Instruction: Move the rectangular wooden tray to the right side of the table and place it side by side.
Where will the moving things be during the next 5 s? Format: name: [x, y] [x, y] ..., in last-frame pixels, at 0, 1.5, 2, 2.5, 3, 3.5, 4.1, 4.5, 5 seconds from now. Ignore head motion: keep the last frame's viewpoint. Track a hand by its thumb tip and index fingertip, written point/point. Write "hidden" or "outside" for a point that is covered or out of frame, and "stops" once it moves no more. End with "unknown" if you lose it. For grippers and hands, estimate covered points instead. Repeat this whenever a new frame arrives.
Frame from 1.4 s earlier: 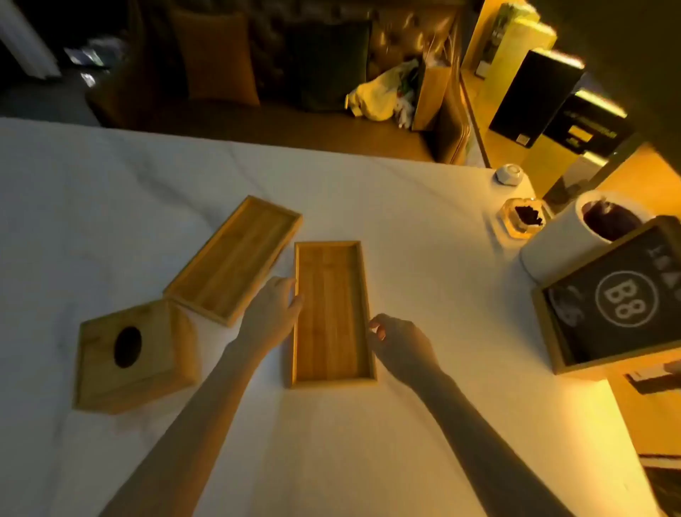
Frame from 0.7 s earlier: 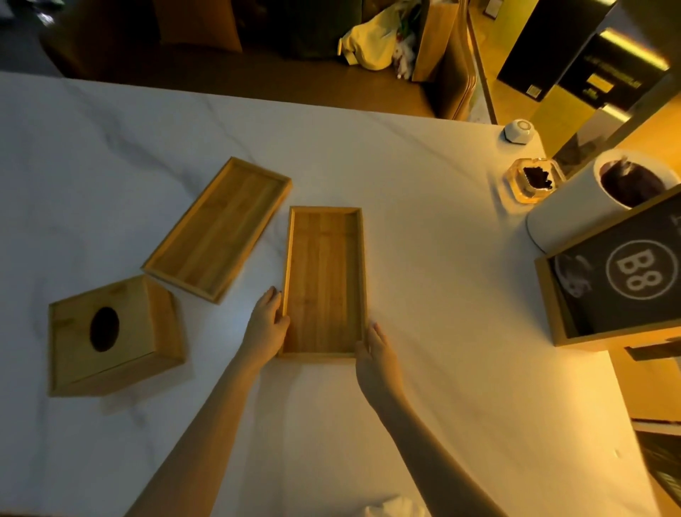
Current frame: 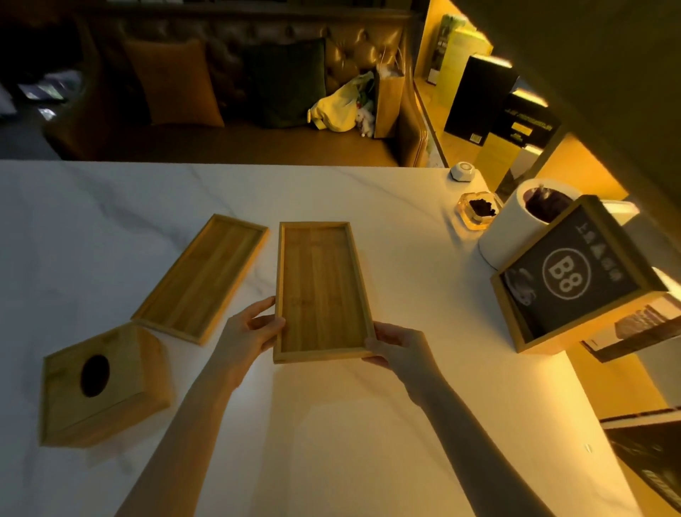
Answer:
rectangular wooden tray: [320, 288] [457, 277] [455, 282] [459, 278] [465, 283] stops
left hand: [281, 319]/[280, 297] [429, 295]/[424, 282] [428, 306]/[419, 287] [434, 324]/[421, 301] [446, 335]/[433, 307] [458, 335]/[438, 310] [451, 329]/[442, 322] [382, 290]/[371, 305] [192, 266]/[190, 276]
right hand: [365, 340]/[365, 324] [498, 329]/[497, 319] [501, 333]/[499, 323] [463, 352]/[486, 328] [482, 358]/[498, 336] [487, 362]/[504, 339] [475, 349]/[490, 332] [416, 293]/[417, 295] [264, 279]/[267, 279]

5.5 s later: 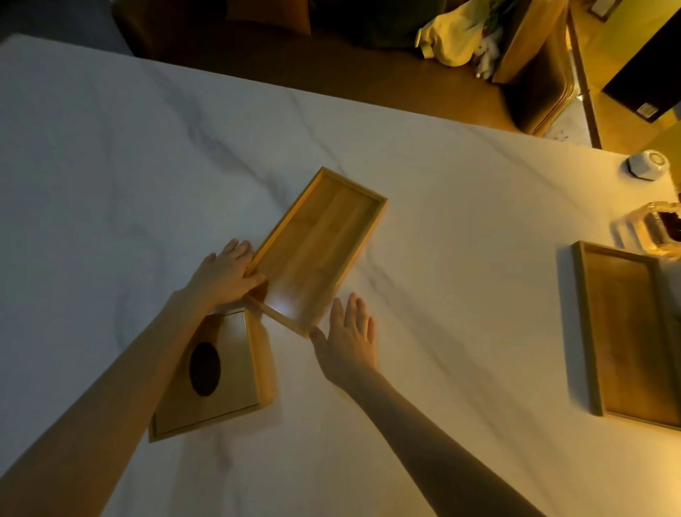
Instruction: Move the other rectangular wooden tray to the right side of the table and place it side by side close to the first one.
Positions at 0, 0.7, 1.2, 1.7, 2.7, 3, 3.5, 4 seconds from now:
rectangular wooden tray: [315, 248] [325, 240] [403, 240] [516, 270] [516, 303] stops
left hand: [262, 276]/[253, 254] [272, 275]/[276, 249] [359, 310]/[357, 268] [480, 353]/[482, 310] [496, 359]/[488, 324] [492, 356]/[481, 323] [492, 353]/[478, 319] [489, 352]/[474, 318]
right hand: [314, 322]/[341, 294] [343, 311]/[350, 287] [453, 350]/[458, 309] [587, 413]/[589, 365] [576, 392]/[571, 365] [576, 391]/[571, 362] [570, 386]/[566, 360] [578, 386]/[574, 372]

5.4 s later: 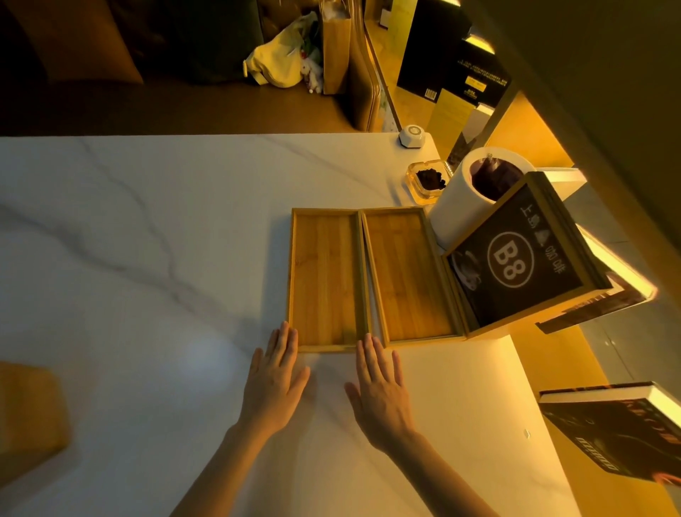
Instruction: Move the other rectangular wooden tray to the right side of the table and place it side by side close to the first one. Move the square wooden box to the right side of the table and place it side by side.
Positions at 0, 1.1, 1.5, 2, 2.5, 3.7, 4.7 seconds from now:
square wooden box with oval hole: [26, 419] [26, 419] [26, 419] [26, 419] [26, 419] [57, 381] [275, 319]
left hand: [310, 365]/[292, 327] [322, 373]/[305, 344] [320, 372]/[303, 346] [258, 356]/[257, 366] outside outside [191, 373]/[190, 388]
right hand: [351, 368]/[363, 355] [369, 382]/[383, 349] [365, 379]/[381, 340] [319, 335]/[327, 335] [82, 331]/[100, 330] outside/[4, 352] [268, 350]/[300, 325]

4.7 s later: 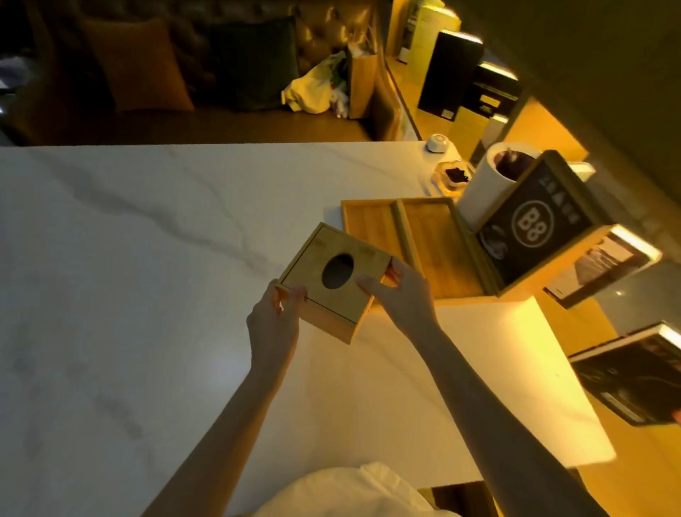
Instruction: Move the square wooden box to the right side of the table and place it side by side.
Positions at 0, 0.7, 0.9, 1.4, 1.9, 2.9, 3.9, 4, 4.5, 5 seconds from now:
square wooden box with oval hole: [336, 277] [465, 318] [478, 331] [497, 348] [503, 347] [511, 345] [543, 328] [548, 325] [561, 315] [563, 314]
left hand: [300, 283]/[297, 298] [440, 306]/[433, 318] [455, 325]/[450, 332] [478, 344]/[460, 339] [518, 366]/[469, 330] [498, 363]/[486, 302] [538, 363]/[514, 302] [543, 361]/[516, 300] [551, 350]/[523, 292] [551, 348]/[523, 291]
right hand: [354, 271]/[372, 261] [497, 314]/[515, 305] [512, 326]/[527, 315] [533, 348]/[547, 335] [547, 355]/[564, 322] [530, 366]/[558, 349] [533, 357]/[561, 337] [538, 354]/[565, 335] [555, 344]/[578, 325] [554, 339]/[578, 322]

